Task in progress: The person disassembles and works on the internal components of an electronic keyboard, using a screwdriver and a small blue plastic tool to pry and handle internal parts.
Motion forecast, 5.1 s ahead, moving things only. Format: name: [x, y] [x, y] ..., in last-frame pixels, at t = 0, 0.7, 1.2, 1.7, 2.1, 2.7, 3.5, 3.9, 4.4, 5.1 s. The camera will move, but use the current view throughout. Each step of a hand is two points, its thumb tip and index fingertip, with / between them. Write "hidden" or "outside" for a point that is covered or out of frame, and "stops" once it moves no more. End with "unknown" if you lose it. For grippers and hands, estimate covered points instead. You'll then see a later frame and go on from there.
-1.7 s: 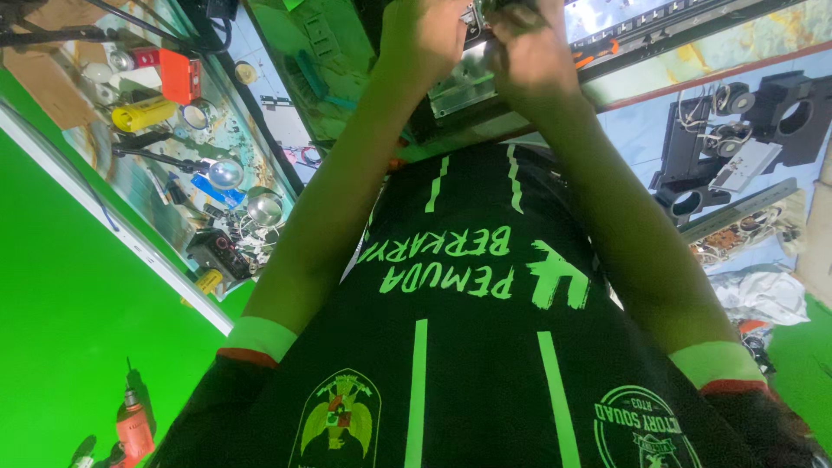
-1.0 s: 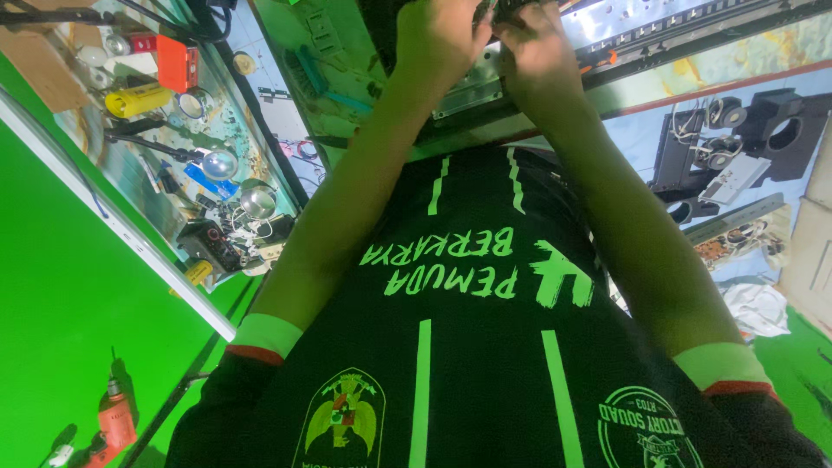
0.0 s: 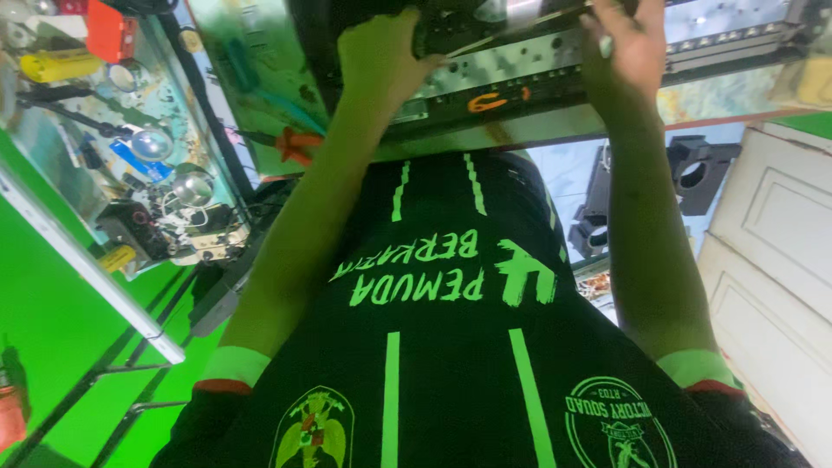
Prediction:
long dark green circuit board: [501, 18] [517, 16] [515, 18] [514, 18] [522, 18] [525, 22] [526, 18] [522, 17] [523, 21] [501, 24]
left hand: [447, 62]/[413, 18] [435, 59]/[402, 38] [433, 66]/[398, 39] [431, 66]/[394, 43] [429, 66]/[394, 40] [429, 67]/[397, 44] [429, 69]/[393, 47] [427, 70]/[396, 44] [423, 67]/[397, 37] [380, 66]/[380, 37]
right hand: [598, 31]/[594, 1] [631, 12]/[618, 4] outside [637, 29]/[625, 14] [644, 18]/[656, 13] [677, 18]/[649, 21] [646, 29]/outside [659, 18]/outside [669, 18]/outside [513, 76]/[505, 58]

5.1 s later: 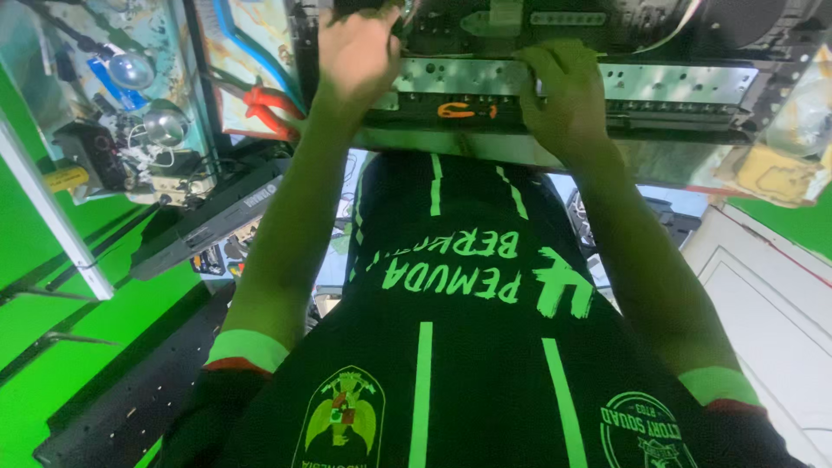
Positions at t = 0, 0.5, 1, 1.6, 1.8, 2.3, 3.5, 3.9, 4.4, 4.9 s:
long dark green circuit board: [526, 26] [550, 29] [578, 42] [575, 29] [578, 15] outside [523, 4] [528, 10] [528, 10] [566, 35]
left hand: [394, 39]/[400, 8] [396, 48]/[401, 20] [418, 51]/[425, 31] [440, 36]/[443, 26] [445, 38]/[445, 29] [468, 41]/outside [586, 39]/outside [591, 47]/outside [407, 86]/[405, 69] [369, 66]/[390, 16]
right hand: [528, 82]/[525, 61] [432, 74]/[430, 43] [429, 77]/[435, 37] [448, 60]/[461, 27] [454, 57]/[467, 27] [534, 46]/[533, 10] [658, 44]/outside [637, 36]/outside [485, 87]/[482, 69] [415, 90]/[415, 64]

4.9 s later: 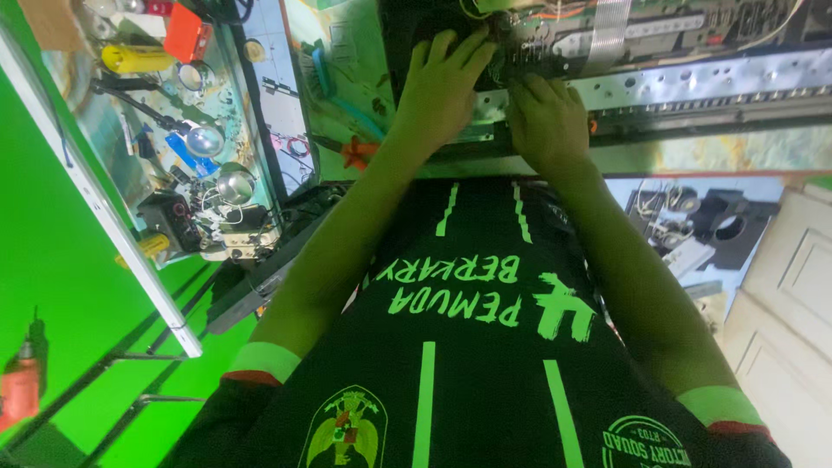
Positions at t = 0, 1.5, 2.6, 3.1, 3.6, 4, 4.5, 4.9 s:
long dark green circuit board: [637, 36] [605, 64] outside stops
right hand: [512, 104]/[512, 81] [516, 102]/[513, 77] [536, 117]/[534, 118] [513, 118]/[513, 99] [512, 107]/[515, 102] [533, 33]/[529, 37] outside outside

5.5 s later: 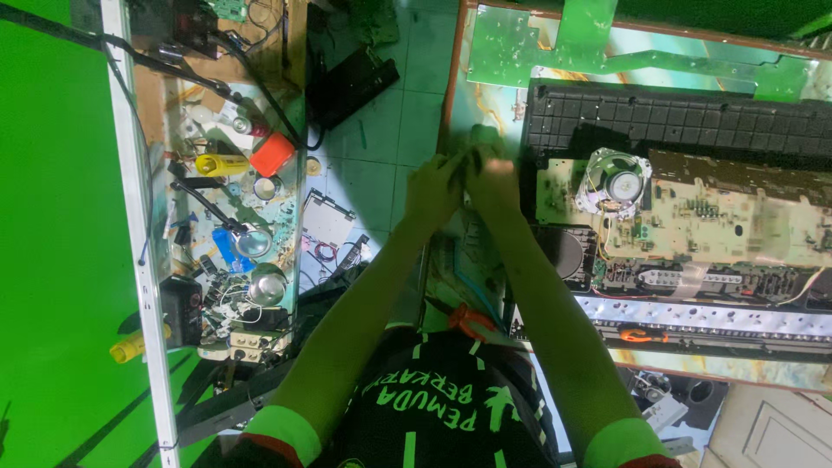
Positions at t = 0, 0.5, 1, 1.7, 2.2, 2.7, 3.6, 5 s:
orange and black screwdriver: [663, 338] [663, 338] [663, 338] [663, 338] [663, 338] [595, 369] [634, 379] outside
small screw: hidden hidden [486, 281] hidden hidden hidden hidden [542, 365]
left hand: [456, 179]/[460, 154] [457, 174]/[460, 155] [480, 277]/[487, 278] [503, 402]/[507, 394] [519, 374]/[517, 375] [532, 386]/[535, 378] [530, 372]/[531, 373] [531, 374]/[539, 351]
right hand: [466, 161]/[478, 165] [470, 164]/[472, 162] [500, 290]/[499, 280] [547, 442]/[539, 418] [592, 377]/[592, 359] [588, 378]/[589, 358] [610, 391]/[608, 383] [621, 423]/[627, 418]

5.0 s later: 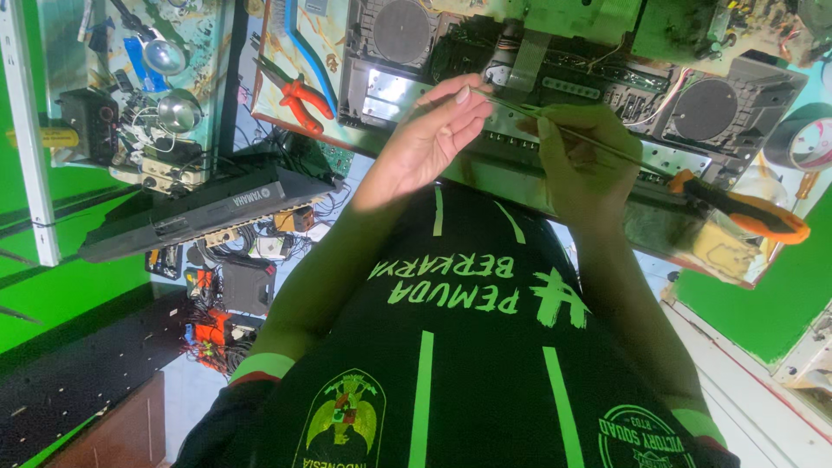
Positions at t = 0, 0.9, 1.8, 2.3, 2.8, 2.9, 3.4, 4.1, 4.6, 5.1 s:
orange and black screwdriver: [663, 175] [657, 198] [661, 183] [661, 178] [615, 170] [605, 169] [581, 166] [570, 157] [569, 155] [562, 127]
small screw: [476, 90] [471, 90] [488, 111] [494, 108] [487, 85] [490, 86] [493, 82] hidden hidden hidden
left hand: [460, 94]/[476, 78] [456, 94]/[468, 84] [469, 114]/[477, 97] [437, 97]/[453, 76] [437, 80]/[440, 67] [444, 85]/[445, 68] [479, 95]/[484, 52] [493, 96]/[482, 78] [489, 98]/[481, 84] [489, 96]/[476, 71]
right hand: [545, 126]/[553, 116] [537, 134]/[546, 125] [525, 128]/[530, 123] [529, 129]/[534, 122] [521, 112]/[526, 112] [520, 108]/[524, 111] [516, 107]/[519, 110] [513, 98]/[515, 100] [510, 96]/[512, 98] [509, 97]/[520, 96]

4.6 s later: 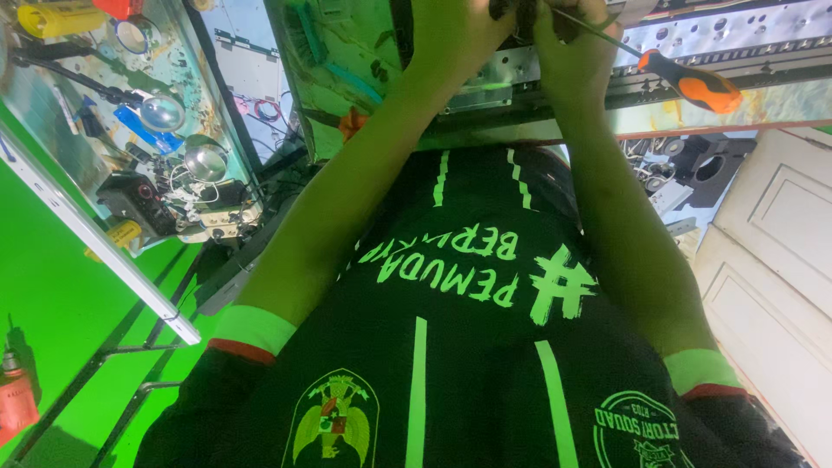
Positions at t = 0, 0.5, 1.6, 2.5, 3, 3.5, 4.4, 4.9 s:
orange and black screwdriver: [637, 55] [618, 19] outside outside outside outside outside outside
left hand: [516, 14]/[502, 0] [515, 13]/outside [542, 8]/outside [557, 11]/outside outside outside outside outside
right hand: [540, 3]/[543, 5] [540, 4]/outside outside [600, 32]/outside outside outside outside outside

